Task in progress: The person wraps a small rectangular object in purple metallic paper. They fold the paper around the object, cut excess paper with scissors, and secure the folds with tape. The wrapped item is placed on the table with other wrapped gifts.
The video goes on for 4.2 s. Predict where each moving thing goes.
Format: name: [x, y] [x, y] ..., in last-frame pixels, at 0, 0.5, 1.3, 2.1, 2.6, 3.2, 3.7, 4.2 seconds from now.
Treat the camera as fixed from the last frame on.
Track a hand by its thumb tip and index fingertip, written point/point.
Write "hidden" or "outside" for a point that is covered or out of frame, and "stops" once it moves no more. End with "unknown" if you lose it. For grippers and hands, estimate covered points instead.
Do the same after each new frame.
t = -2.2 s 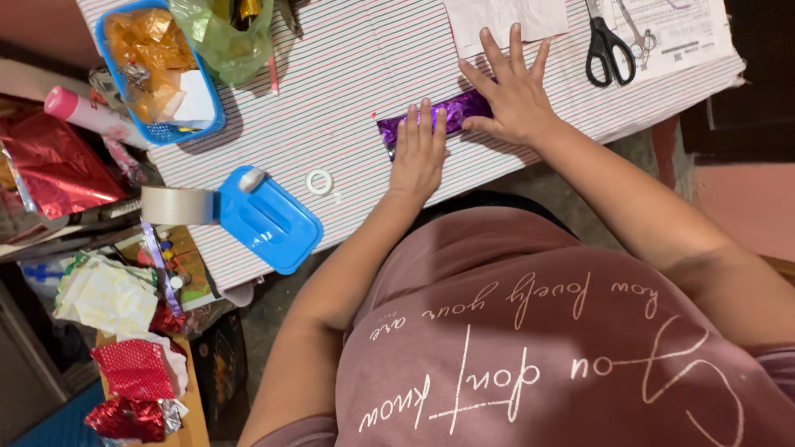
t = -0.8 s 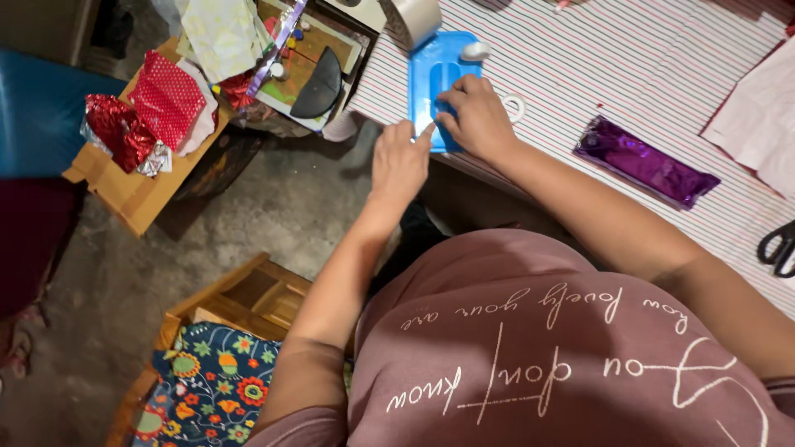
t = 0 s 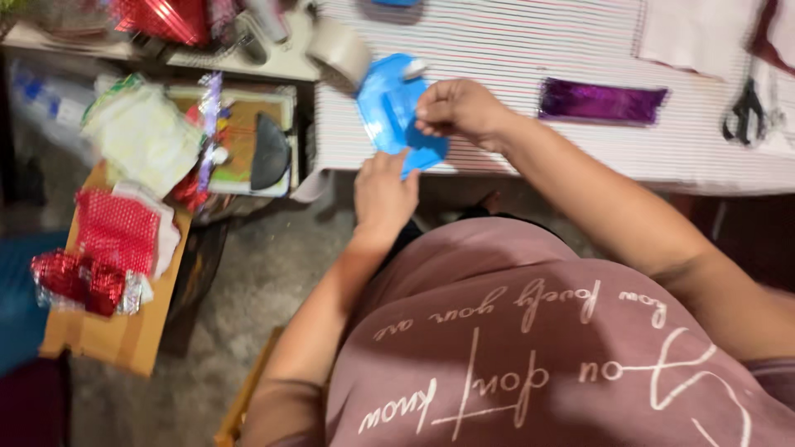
purple metallic wrapped package: [601, 102] [601, 102] [613, 114] [598, 121] [585, 121] [582, 115] [572, 117] [569, 102]
small strip of clear tape: [417, 127] [575, 128] [603, 122] [596, 115] [586, 116] hidden hidden hidden
left hand: [417, 173]/[407, 147] [575, 114]/[571, 110] [609, 110]/[606, 102] [596, 107]/[595, 99] [591, 87]/[594, 50] [580, 114]/[571, 99] [568, 118]/[561, 100] [533, 71]/[518, 37]
right hand: [426, 112]/[424, 114] [568, 129]/[569, 126] [578, 134]/[587, 138] [571, 129]/[591, 146] [570, 130]/[589, 146] [561, 128]/[581, 144] [565, 142]/[582, 151] [576, 139]/[602, 68]

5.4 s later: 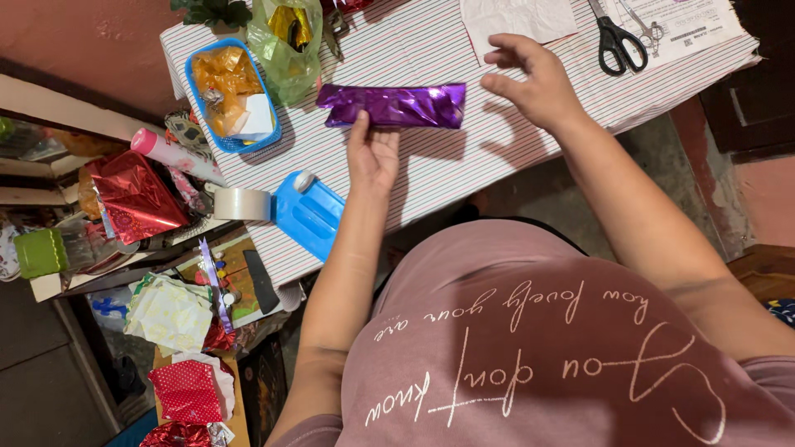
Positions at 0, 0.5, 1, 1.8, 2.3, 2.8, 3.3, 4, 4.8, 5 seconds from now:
purple metallic wrapped package: [393, 106] [388, 92] [381, 92] [428, 101] [429, 120] [429, 128] [430, 136] [414, 125] [447, 121] [447, 122]
left hand: [364, 113]/[368, 105] [368, 110]/[365, 102] [367, 113]/[337, 90] [386, 171]/[379, 173] [441, 120]/[431, 85] [423, 101]/[428, 91] [417, 102]/[422, 93] [387, 106]/[399, 106] [392, 130]/[339, 106] [438, 151]/[431, 116]
right hand: [483, 83]/[493, 41] [426, 114]/[419, 108] [476, 54]/[475, 48] [442, 91]/[449, 81] [434, 131]/[432, 89] [429, 138]/[435, 76] [426, 139]/[442, 70] [432, 154]/[430, 127] [469, 122]/[460, 110] [465, 122]/[457, 108]

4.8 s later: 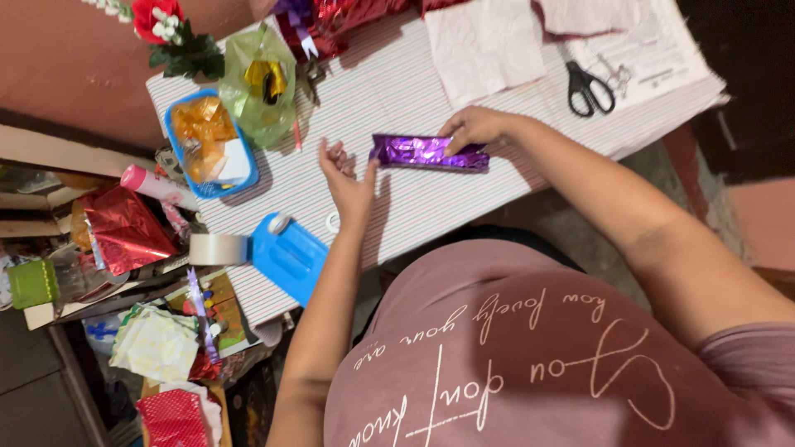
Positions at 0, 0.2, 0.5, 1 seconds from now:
left hand: [376, 163]/[325, 141] [421, 183]/[412, 150] [433, 187]/[422, 158] [433, 189]/[421, 160]
right hand: [450, 154]/[443, 143] [448, 154]/[441, 140] [448, 160]/[442, 138] [462, 176]/[440, 135]

